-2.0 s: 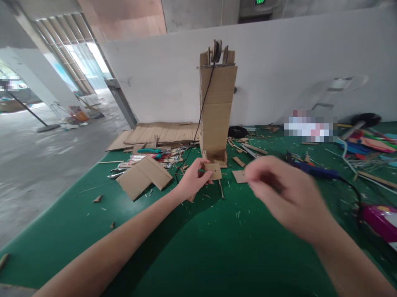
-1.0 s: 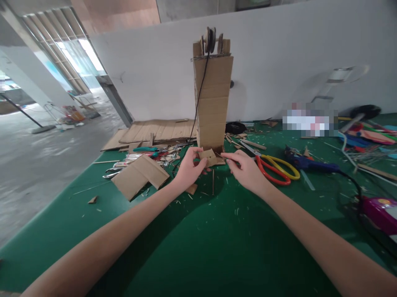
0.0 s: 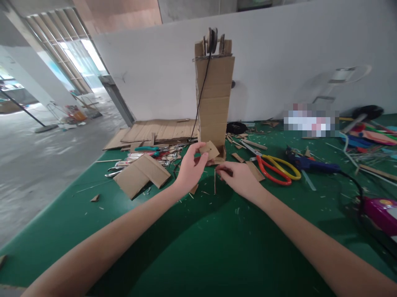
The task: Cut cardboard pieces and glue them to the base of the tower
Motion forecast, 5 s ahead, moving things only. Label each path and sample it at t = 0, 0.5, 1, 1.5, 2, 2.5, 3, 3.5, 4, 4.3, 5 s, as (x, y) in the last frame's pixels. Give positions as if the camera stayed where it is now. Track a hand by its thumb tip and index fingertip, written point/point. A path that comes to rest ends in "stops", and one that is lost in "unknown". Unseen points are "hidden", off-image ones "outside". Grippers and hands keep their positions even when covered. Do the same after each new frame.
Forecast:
small cardboard square with a hole: (210, 151) (215, 153) (212, 157) (212, 158) (215, 155) (214, 158) (216, 159) (217, 159) (216, 158) (217, 160) (212, 158)
left hand: (207, 154)/(206, 145) (216, 168)/(214, 148) (215, 166)/(208, 152) (211, 164)/(205, 155) (215, 162)/(213, 153) (215, 167)/(215, 153) (214, 166)/(218, 155) (214, 167)/(219, 157) (214, 166)/(217, 156) (216, 167)/(219, 158) (215, 163)/(213, 158)
right hand: (220, 171)/(215, 173) (220, 169)/(215, 168) (223, 167)/(219, 168) (220, 167)/(219, 169) (230, 159)/(227, 158) (224, 164)/(221, 165) (223, 164)/(224, 164) (223, 163)/(227, 163) (222, 164)/(226, 163) (222, 163)/(227, 165) (221, 165)/(222, 163)

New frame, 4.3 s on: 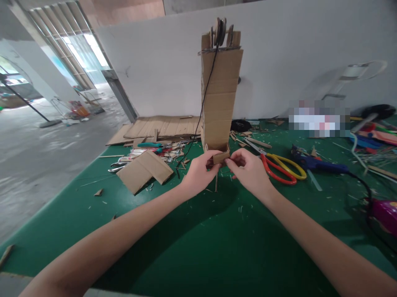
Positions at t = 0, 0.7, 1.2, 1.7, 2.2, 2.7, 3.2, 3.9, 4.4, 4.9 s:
left hand: (220, 165)/(224, 155) (219, 160)/(217, 155) (220, 159)/(217, 157) (219, 158)/(218, 156) (218, 158)/(220, 151) (216, 157)/(219, 150) (218, 160)/(220, 151) (218, 158)/(221, 152) (219, 161)/(219, 157) (220, 161)/(220, 154)
right hand: (226, 160)/(231, 162) (225, 162)/(226, 160) (223, 164)/(224, 163) (224, 164)/(226, 163) (224, 164)/(225, 163) (225, 163)/(226, 163) (224, 165)/(225, 165) (231, 164)/(225, 165) (228, 167)/(222, 169) (228, 166)/(222, 168)

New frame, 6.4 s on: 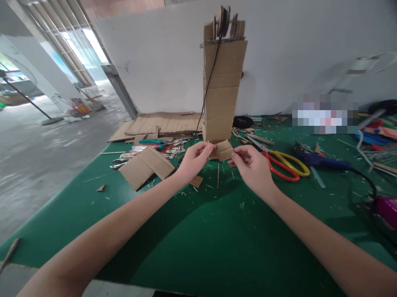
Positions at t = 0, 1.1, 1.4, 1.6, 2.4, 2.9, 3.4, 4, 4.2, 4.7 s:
small cardboard square with a hole: (224, 150) (218, 159) (219, 161) (219, 162) (220, 165) (217, 166) (219, 154) (210, 157) (211, 163) (213, 169)
thin dark stick: (218, 175) (218, 175) (218, 175) (218, 175) (218, 175) (218, 175) (218, 175) (217, 184) (221, 188) (224, 167)
left hand: (212, 145)/(216, 149) (210, 147)/(215, 151) (217, 153)/(217, 152) (216, 156)/(219, 153) (215, 160)/(218, 160) (210, 140)/(211, 146) (210, 146)/(203, 162) (208, 155)/(209, 157) (210, 160)/(207, 156) (213, 179)/(210, 169)
right hand: (231, 154)/(234, 153) (225, 161)/(227, 160) (225, 162)/(227, 161) (226, 163)/(227, 162) (225, 163)/(227, 162) (225, 165)/(226, 164) (227, 161)/(228, 161) (221, 179)/(218, 185) (221, 182)/(217, 186) (227, 170)/(228, 172)

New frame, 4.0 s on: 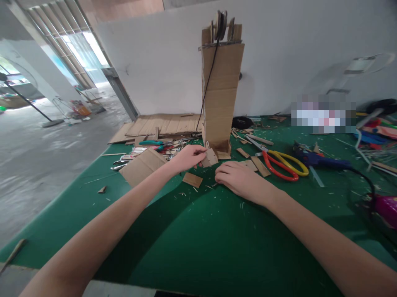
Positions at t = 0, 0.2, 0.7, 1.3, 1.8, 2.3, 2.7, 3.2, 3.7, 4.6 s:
small cardboard square with a hole: (210, 158) (211, 164) (213, 170) (223, 178) (224, 178) (224, 178) (223, 172) (225, 177) (224, 177) (216, 161)
thin dark stick: (216, 184) (220, 189) (223, 167) (226, 170) (226, 170) (229, 166) (237, 161) (227, 169) (225, 166) (221, 162)
left hand: (207, 156)/(209, 158) (209, 161)/(207, 157) (212, 180)/(210, 170) (220, 185)/(219, 173) (219, 185)/(218, 174) (219, 185)/(219, 172) (218, 179)/(222, 165) (220, 184)/(220, 174) (221, 184)/(221, 174) (211, 163)/(214, 157)
right hand: (221, 179)/(218, 186) (221, 183)/(216, 187) (226, 170)/(227, 173) (229, 147)/(234, 164) (229, 148)/(233, 165) (233, 145)/(235, 163) (248, 137)/(246, 159) (230, 149)/(230, 167) (226, 148)/(230, 164) (229, 167)/(227, 169)

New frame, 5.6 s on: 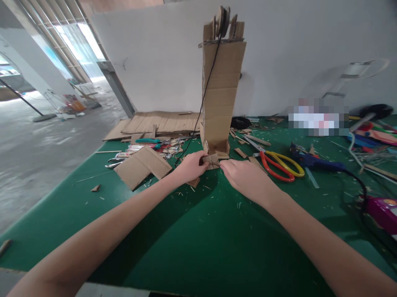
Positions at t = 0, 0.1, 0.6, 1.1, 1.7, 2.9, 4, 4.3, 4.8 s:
thin dark stick: (218, 165) (218, 164) (217, 164) (218, 164) (217, 164) (220, 164) (216, 159) (222, 157) (231, 154)
right hand: (227, 169)/(226, 171) (227, 169)/(226, 172) (227, 169)/(225, 172) (228, 167)/(228, 172) (224, 169)/(223, 170) (223, 164)/(220, 168) (223, 162)/(221, 170) (229, 168)/(219, 169) (220, 167)/(217, 167)

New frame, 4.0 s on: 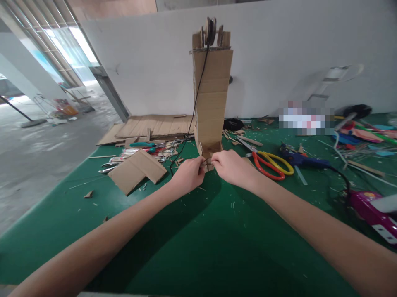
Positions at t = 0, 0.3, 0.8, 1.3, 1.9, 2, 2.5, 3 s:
small cardboard square with a hole: (208, 164) (206, 165) (207, 165) (230, 150) (249, 151) (247, 151) (252, 150) (239, 152)
thin dark stick: (210, 161) (215, 159) (224, 155) (233, 152) (254, 153) (251, 153) (256, 153) (240, 153)
small cardboard square with a hole: hidden hidden (235, 167) (235, 167) (236, 165) (235, 164) (239, 166) (225, 143)
left hand: (200, 169)/(204, 168) (199, 169)/(203, 169) (202, 170)/(206, 168) (212, 165)/(212, 150) (232, 169)/(229, 164) (232, 167)/(227, 159) (238, 169)/(242, 159) (227, 150)/(222, 155)
right hand: (216, 164)/(215, 171) (222, 170)/(213, 171) (214, 169)/(211, 169) (237, 154)/(233, 154) (257, 154)/(253, 154) (256, 155)/(251, 155) (260, 154)/(258, 154) (246, 156)/(244, 157)

